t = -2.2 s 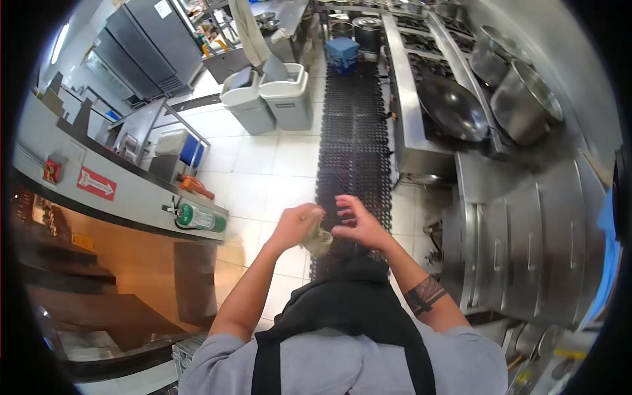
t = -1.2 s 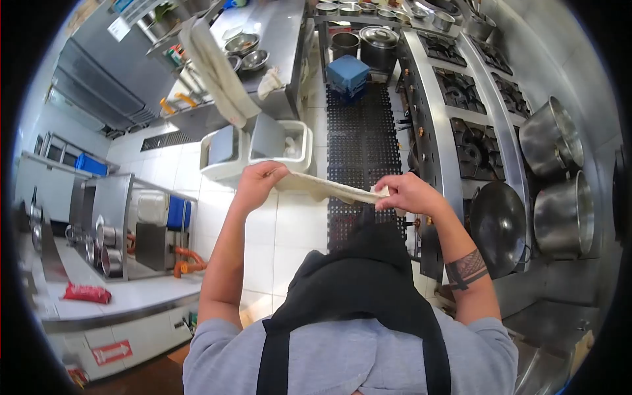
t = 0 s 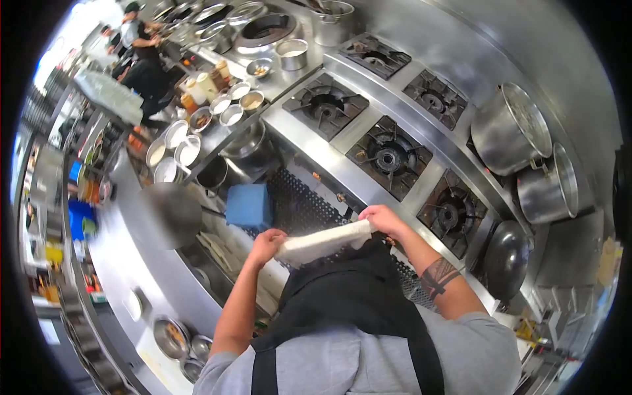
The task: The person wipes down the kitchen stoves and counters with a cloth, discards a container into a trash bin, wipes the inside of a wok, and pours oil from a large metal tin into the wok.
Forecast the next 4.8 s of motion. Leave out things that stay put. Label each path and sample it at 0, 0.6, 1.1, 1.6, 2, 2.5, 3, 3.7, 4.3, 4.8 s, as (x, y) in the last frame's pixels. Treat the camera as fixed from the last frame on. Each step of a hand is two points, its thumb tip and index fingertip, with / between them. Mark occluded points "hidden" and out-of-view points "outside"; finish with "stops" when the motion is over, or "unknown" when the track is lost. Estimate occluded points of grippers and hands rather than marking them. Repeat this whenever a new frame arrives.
off-white cleaning cloth: (324, 242) (347, 110) (375, 76) (420, 64) (489, 52) (419, 11) (455, 48) (374, 21) (498, 94) (382, 28)
left hand: (286, 244)/(284, 235) (310, 84)/(314, 89) (368, 79)/(373, 75) (348, 41)/(346, 41) stops
right hand: (365, 219)/(359, 219) (385, 104)/(384, 107) (391, 98)/(377, 100) (439, 64)/(428, 56) (497, 47)/(498, 47) outside (448, 49)/(459, 43) (374, 24)/(373, 19) (494, 90)/(503, 90) (388, 31)/(384, 33)

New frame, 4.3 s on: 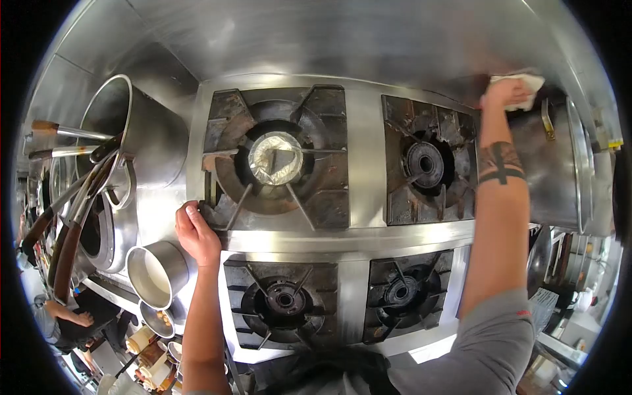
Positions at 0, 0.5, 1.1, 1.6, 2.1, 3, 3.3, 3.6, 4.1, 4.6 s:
off-white cleaning cloth: (519, 89) (224, 50) (174, 112) (196, 140) (183, 238) (506, 230) (468, 234) (295, 252) (369, 248) (520, 226)
left hand: (190, 207)/(196, 204) (188, 211)/(194, 209) (185, 275)/(185, 271) (226, 360)/(225, 358) (270, 393)/(269, 393) (403, 375)/(404, 372) (391, 387)/(392, 384) outside outside/(344, 393) (428, 365)/(429, 362)
right hand: (510, 79)/(528, 83) (242, 52)/(236, 58) (167, 95)/(169, 78) (182, 166)/(185, 134) (196, 261)/(175, 243) (498, 238)/(514, 226) (456, 247)/(472, 231) (280, 264)/(272, 248) (370, 260)/(375, 242) (522, 234)/(531, 223)

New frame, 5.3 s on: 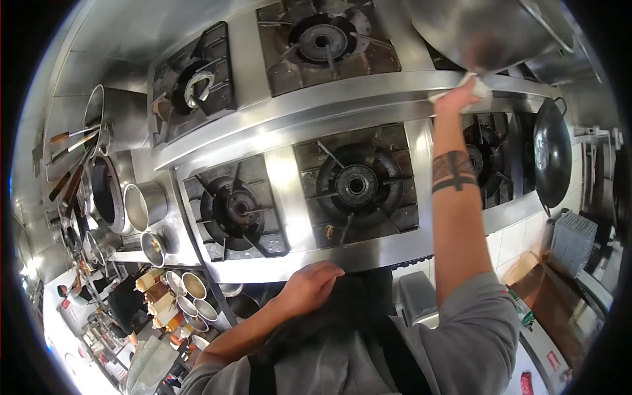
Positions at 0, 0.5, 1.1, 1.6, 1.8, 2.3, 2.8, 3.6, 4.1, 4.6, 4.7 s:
off-white cleaning cloth: (468, 91) (215, 145) (175, 185) (204, 269) (245, 275) (457, 236) (282, 276) (557, 196) (521, 213) (307, 262) (265, 266)
left hand: (333, 278)/(340, 273) (219, 302)/(220, 298) (197, 321)/(195, 317) (218, 339)/(216, 336) (253, 349)/(255, 347) (304, 361)/(310, 359) (301, 352)/(307, 350) (471, 294)/(473, 290) (448, 318)/(451, 314) (277, 372)/(277, 369) (271, 376)/(272, 373)
right hand: (471, 76)/(477, 90) (197, 133)/(229, 147) (175, 193)/(169, 180) (212, 283)/(204, 270) (259, 289)/(246, 277) (442, 247)/(451, 234) (275, 290)/(270, 282) (551, 188)/(557, 186) (518, 215)/(518, 222) (284, 277)/(287, 262) (245, 279)/(249, 269)

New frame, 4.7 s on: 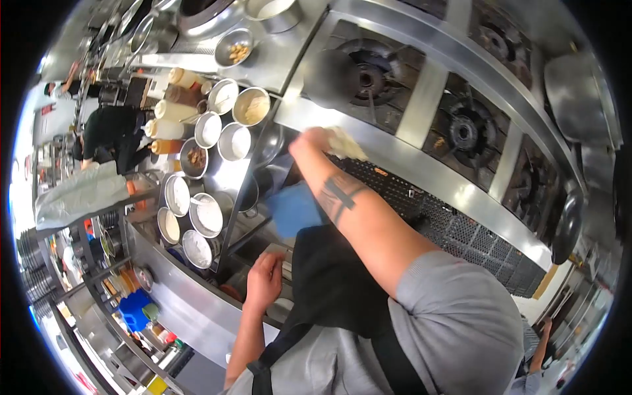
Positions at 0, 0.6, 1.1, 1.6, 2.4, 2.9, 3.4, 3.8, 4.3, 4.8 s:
off-white cleaning cloth: (340, 143) (413, 180) (510, 170) (515, 144) (541, 231) (556, 165) (467, 69) (427, 98) (454, 191) (486, 213)
left hand: (281, 262)/(284, 258) (323, 239)/(327, 236) (439, 232)/(447, 228) (426, 239)/(435, 234) (461, 224)/(464, 223) (459, 209)/(464, 206) (382, 181)/(395, 174) (325, 173)/(338, 165) (377, 220)/(390, 215) (364, 255)/(374, 247)
right hand: (308, 141)/(317, 137) (412, 194)/(411, 183) (503, 169)/(507, 164) (508, 149)/(516, 145) (545, 228)/(539, 230) (552, 148)/(550, 153) (447, 57)/(449, 67) (408, 94)/(412, 95) (449, 208)/(446, 187) (475, 230)/(478, 204)

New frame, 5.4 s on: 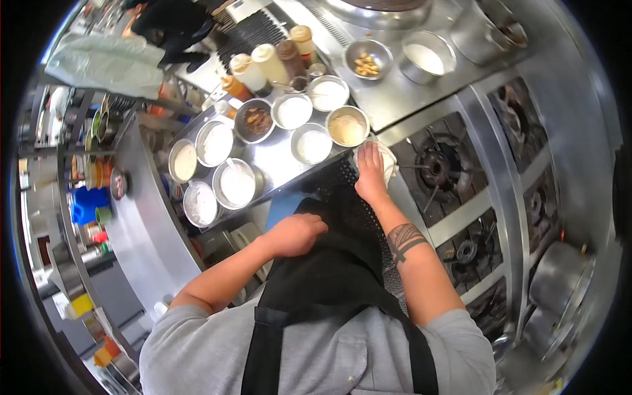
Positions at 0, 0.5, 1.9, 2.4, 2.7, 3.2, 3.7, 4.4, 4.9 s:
off-white cleaning cloth: (375, 161) (379, 224) (356, 305) (317, 290) (348, 298) (338, 299) (313, 291) (280, 244) (404, 248)
small steel bowl of raw meat: (118, 184) (118, 184) (118, 184) (118, 184) (118, 183) (91, 185) (85, 176) stops
left hand: (314, 237)/(325, 233) (335, 223)/(344, 219) (263, 338)/(265, 331) (138, 224)/(141, 220) (117, 195)/(123, 194) (91, 195)/(92, 194) (97, 189)/(99, 185) (185, 261)/(187, 256) (280, 315)/(281, 309)
right hand: (366, 179)/(366, 151) (389, 223)/(382, 211) (365, 297)/(351, 290) (324, 285)/(314, 274) (351, 293)/(344, 284) (341, 293)/(339, 281) (322, 293)/(316, 280) (297, 240)/(284, 229) (392, 262)/(396, 244)

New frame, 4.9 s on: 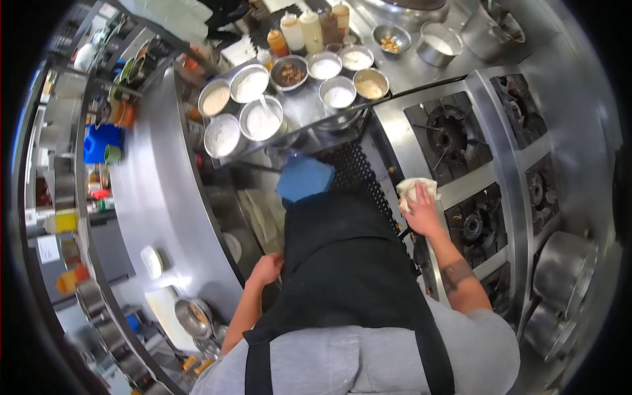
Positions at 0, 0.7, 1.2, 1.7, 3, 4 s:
off-white cleaning cloth: (417, 195) (391, 145) (397, 241) (237, 318) (184, 262) (185, 269)
white plastic container: (151, 262) (151, 262) (151, 262) (151, 262) (143, 271) (164, 293)
left hand: (280, 262)/(282, 257) (307, 331)/(306, 328) (311, 336)/(312, 334) (287, 353)/(286, 348) (150, 284)/(150, 283) (174, 307)/(173, 302)
right hand: (405, 209)/(409, 190) (393, 159)/(377, 141) (401, 240)/(392, 227) (252, 320)/(235, 314) (187, 261)/(177, 262) (189, 278)/(180, 278)

